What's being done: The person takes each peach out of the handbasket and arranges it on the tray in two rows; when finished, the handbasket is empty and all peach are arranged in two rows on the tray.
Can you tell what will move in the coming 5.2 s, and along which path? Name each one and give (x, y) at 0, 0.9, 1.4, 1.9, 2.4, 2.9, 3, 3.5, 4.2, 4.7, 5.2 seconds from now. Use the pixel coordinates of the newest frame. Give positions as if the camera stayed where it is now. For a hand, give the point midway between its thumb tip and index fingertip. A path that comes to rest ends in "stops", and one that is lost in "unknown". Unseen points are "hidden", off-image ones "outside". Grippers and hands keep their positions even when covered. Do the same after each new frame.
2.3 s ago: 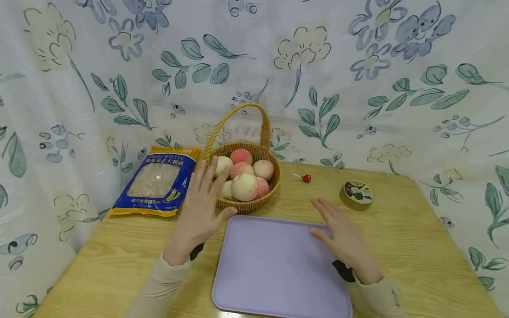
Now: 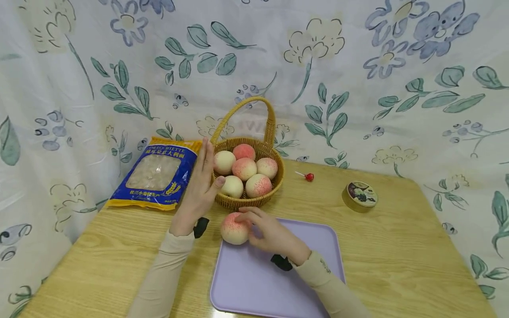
pink and cream peach: (244, 169) (244, 169) (244, 169) (241, 168) (257, 160) (279, 196) (280, 206) (270, 224) (268, 229) (272, 229) (273, 230)
right hand: (236, 229) (255, 194) (247, 156) (230, 163) (251, 149) (272, 185) (272, 195) (259, 213) (262, 210) (268, 210) (274, 176)

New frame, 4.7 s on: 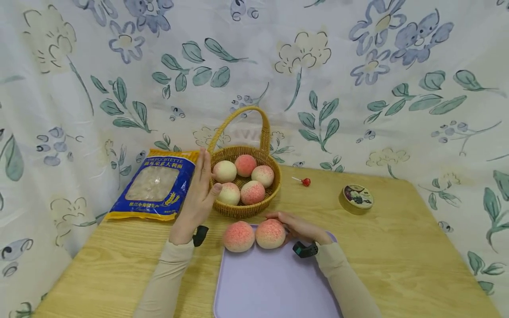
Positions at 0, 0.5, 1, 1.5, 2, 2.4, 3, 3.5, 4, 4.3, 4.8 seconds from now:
pink and cream peach: (253, 193) (253, 193) (253, 193) (249, 193) (279, 181) (302, 212) (309, 226) (307, 235) (310, 236) (305, 236) (305, 236)
right hand: (266, 215) (270, 181) (235, 184) (236, 191) (268, 169) (289, 204) (298, 215) (298, 221) (301, 224) (305, 212) (270, 173)

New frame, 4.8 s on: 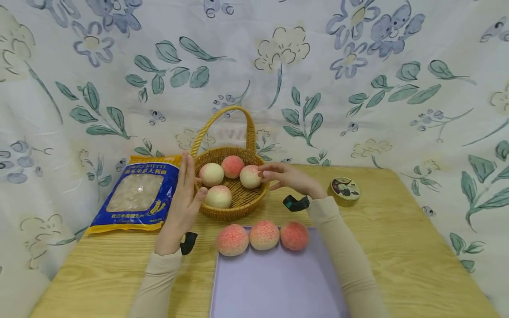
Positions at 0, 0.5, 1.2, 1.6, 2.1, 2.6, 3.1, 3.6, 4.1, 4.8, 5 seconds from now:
pink and cream peach: (218, 198) (218, 198) (221, 189) (267, 180) (325, 220) (322, 230) (324, 236) stops
right hand: (256, 173) (210, 180) (211, 182) (257, 174) (312, 216) (310, 232) (311, 237) (307, 213) (252, 171) (230, 180) (228, 175)

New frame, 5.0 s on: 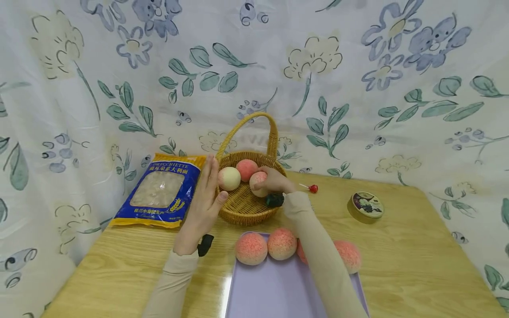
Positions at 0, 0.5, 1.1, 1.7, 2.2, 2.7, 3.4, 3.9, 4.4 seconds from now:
pink and cream peach: (260, 184) (259, 195) (245, 271) (241, 281) (242, 279) (249, 277) stops
pink and cream peach: (229, 178) (229, 178) (229, 178) (229, 178) (229, 178) (229, 178) (229, 178) (225, 179) (226, 193)
right hand: (247, 180) (245, 193) (232, 274) (231, 288) (230, 284) (239, 238) (247, 156) (221, 168) (213, 191)

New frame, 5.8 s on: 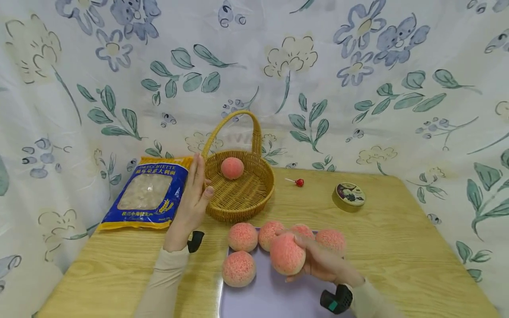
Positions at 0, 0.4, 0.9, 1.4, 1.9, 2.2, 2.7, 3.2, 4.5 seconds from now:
pink and cream peach: (287, 254) (279, 272) (276, 271) (272, 268) stops
pink and cream peach: (232, 168) (232, 168) (232, 168) (232, 168) (232, 168) (232, 168) (232, 168) (229, 169) (303, 224)
right hand: (277, 233) (271, 254) (271, 255) (272, 256) (274, 211) (250, 167) (217, 150) (219, 169) (288, 222)

